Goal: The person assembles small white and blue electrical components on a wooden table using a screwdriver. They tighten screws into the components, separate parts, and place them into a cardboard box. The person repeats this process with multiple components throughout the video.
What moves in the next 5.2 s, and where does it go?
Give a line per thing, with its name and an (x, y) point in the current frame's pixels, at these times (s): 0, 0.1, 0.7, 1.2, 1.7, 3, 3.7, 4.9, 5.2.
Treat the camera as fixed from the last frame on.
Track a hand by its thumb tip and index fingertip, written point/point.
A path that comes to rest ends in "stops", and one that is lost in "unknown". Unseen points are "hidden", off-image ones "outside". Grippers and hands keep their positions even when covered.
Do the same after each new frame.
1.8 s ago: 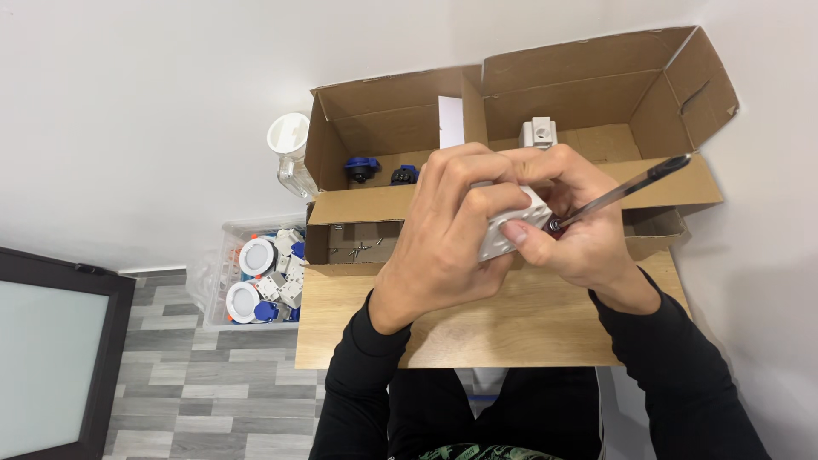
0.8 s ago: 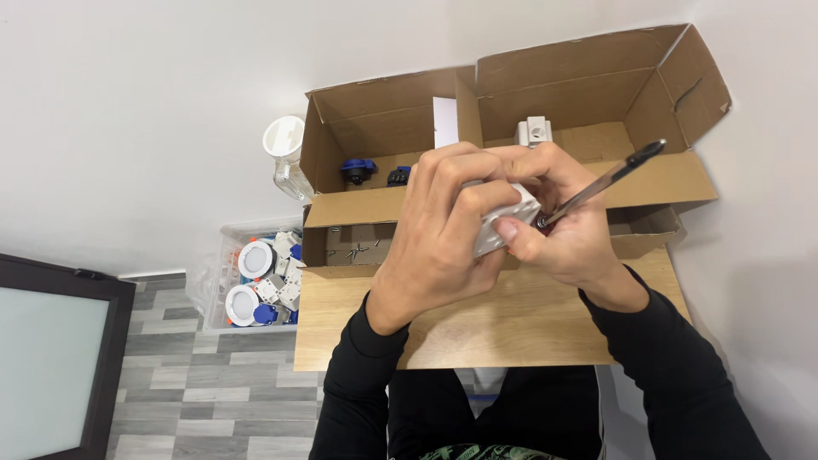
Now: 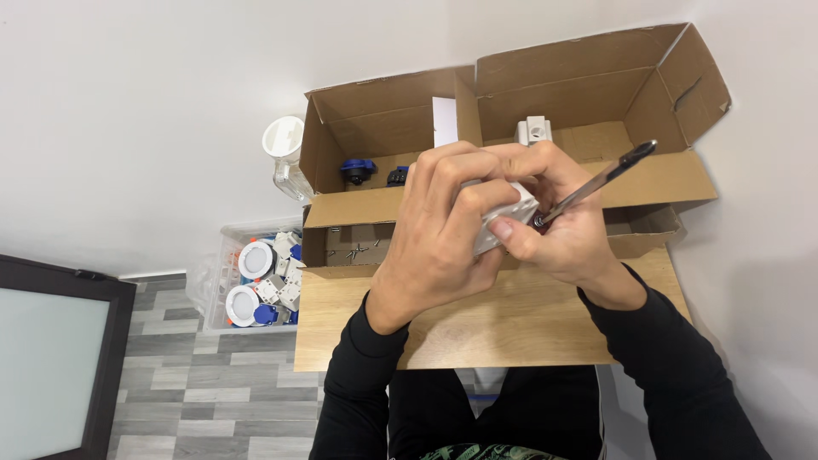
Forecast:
white plastic socket housing: (506, 217) (505, 217) (503, 217) (504, 217) (505, 218) (506, 226) (497, 224) (506, 124) (524, 130)
orange-handled screwdriver: (552, 213) (551, 213) (550, 212) (550, 212) (550, 210) (561, 213) (572, 208) (568, 132) (555, 136)
left hand: (502, 207)/(509, 193) (500, 207)/(508, 194) (500, 208)/(505, 193) (499, 206)/(506, 193) (507, 208)/(508, 196) (516, 220)/(515, 201) (518, 224)/(504, 190) (481, 156)/(477, 112) (453, 152)/(449, 122)
right hand: (496, 221)/(502, 184) (495, 223)/(498, 183) (494, 224)/(498, 183) (493, 223)/(499, 183) (499, 223)/(499, 181) (498, 219)/(504, 198) (509, 215)/(491, 173) (507, 140)/(525, 103) (530, 141)/(530, 119)

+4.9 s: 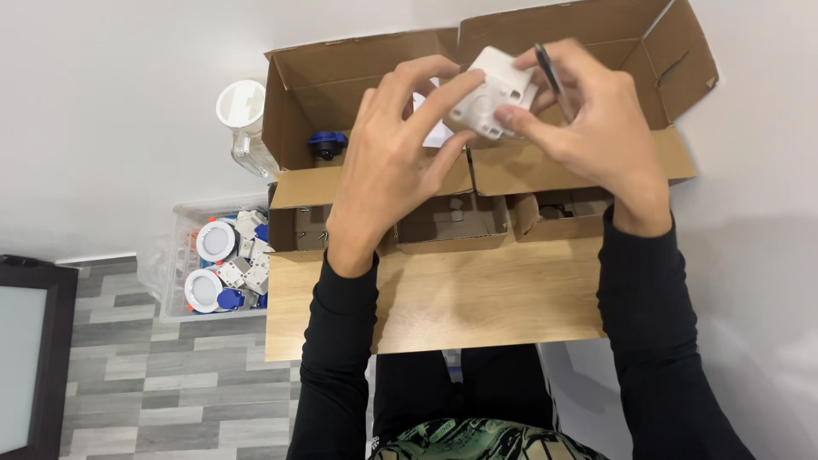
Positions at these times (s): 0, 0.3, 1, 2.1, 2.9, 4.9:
white plastic socket housing: (493, 95) (505, 102) (481, 124) stops
orange-handled screwdriver: (565, 105) (543, 109) (542, 113) (560, 287) (570, 280) (568, 277)
white and blue socket: hidden hidden hidden hidden (221, 292) (447, 309)
left hand: (471, 130)/(472, 79) (442, 125)/(439, 90) (363, 173)/(348, 145) (302, 258)/(294, 244) (239, 295)/(204, 290) (465, 326)/(467, 294)
right hand: (500, 113)/(519, 70) (517, 115)/(518, 90) (498, 115)/(516, 93) (521, 292)/(517, 283) (535, 283)/(531, 275) (815, 439)/(811, 436)

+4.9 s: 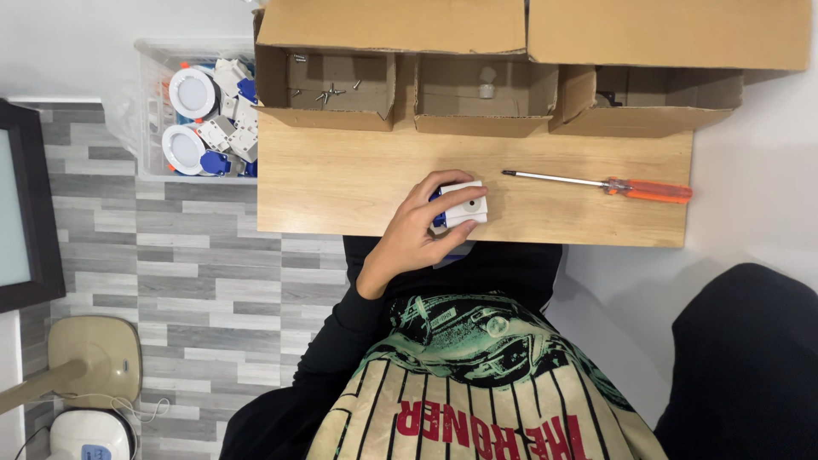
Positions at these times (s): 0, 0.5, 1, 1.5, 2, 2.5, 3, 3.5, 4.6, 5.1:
white and blue socket: (460, 204) (462, 206) (455, 210) (456, 191) (457, 186) (458, 187) (463, 190) (458, 186) (458, 198) (446, 176)
small white threaded cap: (473, 203) (474, 203) (467, 201) (467, 186) (468, 182) (469, 180) (458, 168) (445, 155) hidden hidden
left hand: (477, 224)/(487, 190) (476, 222)/(485, 190) (473, 210)/(481, 192) (485, 203)/(467, 180) (471, 197)/(457, 188) (470, 189)/(478, 165) (467, 188)/(488, 172) (454, 168)/(449, 161) (466, 208)/(485, 205) (426, 209)/(463, 185)

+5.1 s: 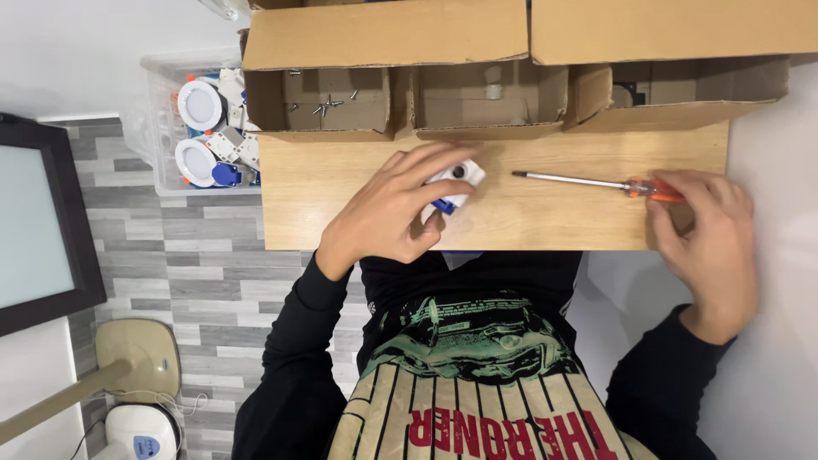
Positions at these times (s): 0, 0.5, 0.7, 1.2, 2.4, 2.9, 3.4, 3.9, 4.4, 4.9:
orange-handled screwdriver: (620, 187) (621, 202) (610, 215) (583, 229) (574, 234) stops
left hand: (436, 223)/(473, 196) (463, 219)/(450, 174) (472, 217)/(451, 177) (468, 212)/(459, 177) stops
right hand: (655, 205)/(659, 178) (689, 219)/(687, 210) (688, 224)/(679, 219) (651, 234)/(647, 227) (643, 228)/(623, 218) (618, 247)/(632, 235) (621, 241)/(626, 225) (634, 235)/(617, 221) (609, 247)/(628, 223) (617, 244)/(630, 229)

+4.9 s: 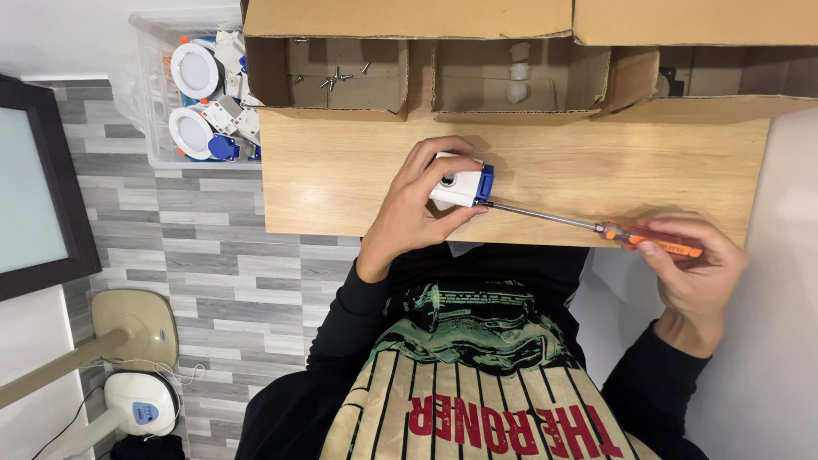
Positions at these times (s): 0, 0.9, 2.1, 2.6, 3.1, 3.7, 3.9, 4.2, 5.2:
orange-handled screwdriver: (594, 226) (599, 225) (599, 230) (602, 224) (600, 227) (610, 227) (615, 227) (625, 230) (636, 212)
small metal screw: (479, 201) (481, 200) (483, 200) (482, 200) (481, 200) (483, 200) (486, 198) (394, 125) hidden
left hand: (486, 207)/(479, 167) (486, 207)/(479, 166) (476, 206)/(475, 164) (478, 206)/(475, 165) (478, 203)/(472, 164) (486, 201)/(483, 181) (483, 202)/(479, 193) (393, 131)/(383, 129) (496, 214)/(481, 164)
right hand: (639, 242)/(654, 226) (638, 248)/(666, 231) (664, 225)/(653, 226) (645, 248)/(659, 230) (643, 248)/(659, 236) (658, 249)/(675, 255) (665, 250)/(683, 254) (676, 254)/(695, 251) (730, 227)/(723, 217)

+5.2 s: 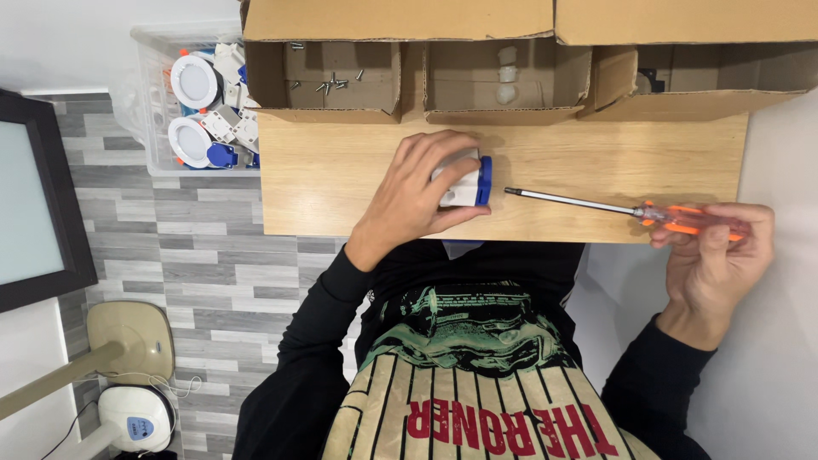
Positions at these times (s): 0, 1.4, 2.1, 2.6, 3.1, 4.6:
orange-handled screwdriver: (628, 211) (590, 215) (586, 219) (589, 212) stops
left hand: (491, 213)/(475, 164) (492, 210)/(481, 171) (493, 209)/(482, 170) (493, 208)/(481, 169) (492, 207)/(480, 168) (478, 198)/(488, 164)
right hand: (719, 222)/(712, 213) (652, 230)/(649, 213) (644, 222)/(643, 214) (654, 227)/(644, 206) (642, 229)/(657, 215) (637, 233)/(658, 220)

